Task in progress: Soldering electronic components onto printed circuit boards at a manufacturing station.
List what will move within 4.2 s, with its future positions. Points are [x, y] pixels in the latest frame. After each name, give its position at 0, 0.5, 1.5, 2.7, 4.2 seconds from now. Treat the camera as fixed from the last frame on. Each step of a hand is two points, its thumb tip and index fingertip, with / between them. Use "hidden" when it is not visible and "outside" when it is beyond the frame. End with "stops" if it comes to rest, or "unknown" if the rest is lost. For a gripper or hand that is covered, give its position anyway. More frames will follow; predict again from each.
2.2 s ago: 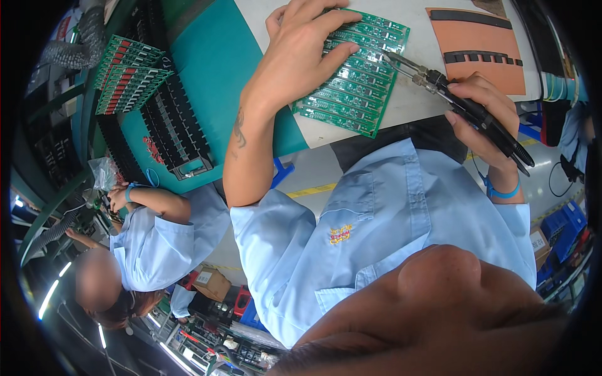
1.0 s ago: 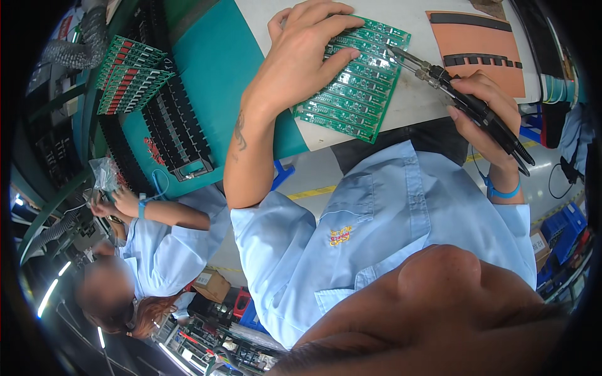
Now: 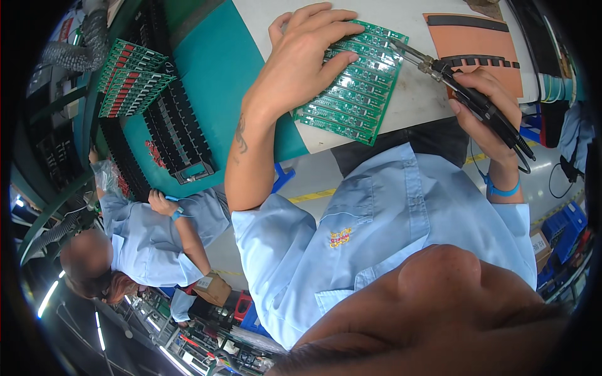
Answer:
green circuit board panel: [352, 82] [352, 82] [352, 78] [301, 25] hidden
black soldering iron: [461, 88] [460, 85] [501, 60] [496, 63] [527, 10]
left hand: [349, 57]/[355, 29] [348, 58]/[356, 28] [346, 57]/[351, 17] [284, 12]/outside [294, 0]/outside
right hand: [455, 103]/[456, 75] [454, 102]/[454, 73] [485, 63]/[500, 43] [470, 58]/[485, 37] [542, 32]/[522, 3]

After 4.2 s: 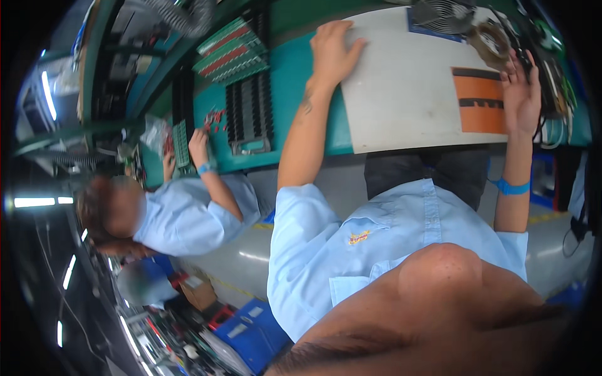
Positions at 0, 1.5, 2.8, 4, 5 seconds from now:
black soldering iron: [520, 53] [502, 60] stops
orange backing plate with black foam strips: [482, 100] [441, 113] [475, 79] [477, 80] [484, 85]
green circuit board panel: [233, 64] [267, 65] [376, 69] [440, 86] [449, 92]
left hand: [362, 43]/[349, 25] [236, 58]/[239, 51] [346, 73]/[349, 62] [440, 90]/[437, 70] [450, 88]/[446, 71]
right hand: [535, 70]/[522, 50] [430, 157]/[427, 128] [485, 73]/[489, 51] [485, 75]/[484, 54] [497, 73]/[492, 55]

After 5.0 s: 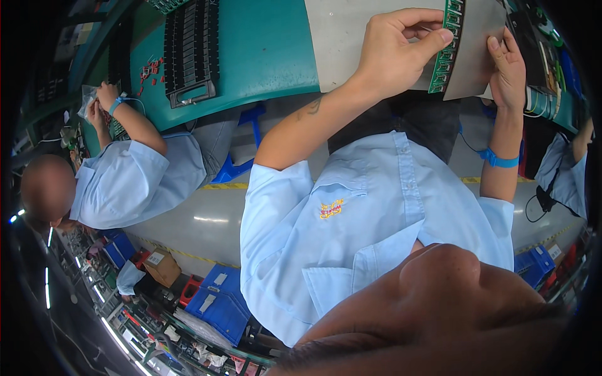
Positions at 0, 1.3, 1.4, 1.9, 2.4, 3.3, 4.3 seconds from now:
orange backing plate with black foam strips: [475, 49] [464, 33] [471, 35] [436, 66] [408, 86] [407, 74] [417, 54]
green circuit board panel: [449, 42] [433, 6] [439, 4] [424, 32] [406, 47] [404, 43] [401, 25]
left hand: [451, 38]/[446, 20] [418, 39]/[397, 11] [415, 37]/[398, 11] outside outside/[392, 0] [390, 11]/[393, 6] [416, 26]/outside
right hand: [494, 41]/[490, 24] [467, 53]/[475, 46] [473, 53]/[478, 46] [438, 60]/[438, 55] [399, 85]/[400, 75] [395, 101]/[398, 78] [471, 43]/[466, 29]

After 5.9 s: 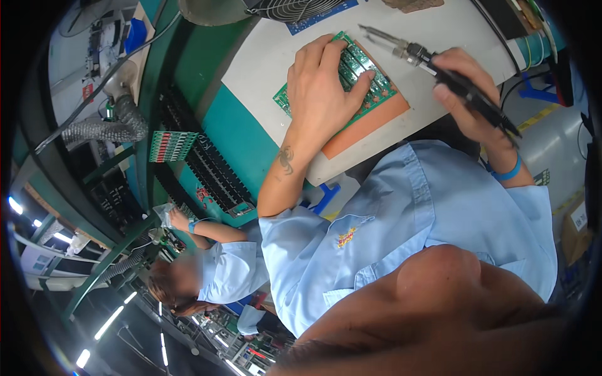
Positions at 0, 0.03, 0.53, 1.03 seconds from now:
black soldering iron: [442, 74] [436, 77] [432, 81] [428, 80]
right hand: [441, 82]/[438, 57] [434, 91]/[429, 65] [438, 100]/[429, 76] [436, 102]/[426, 77]

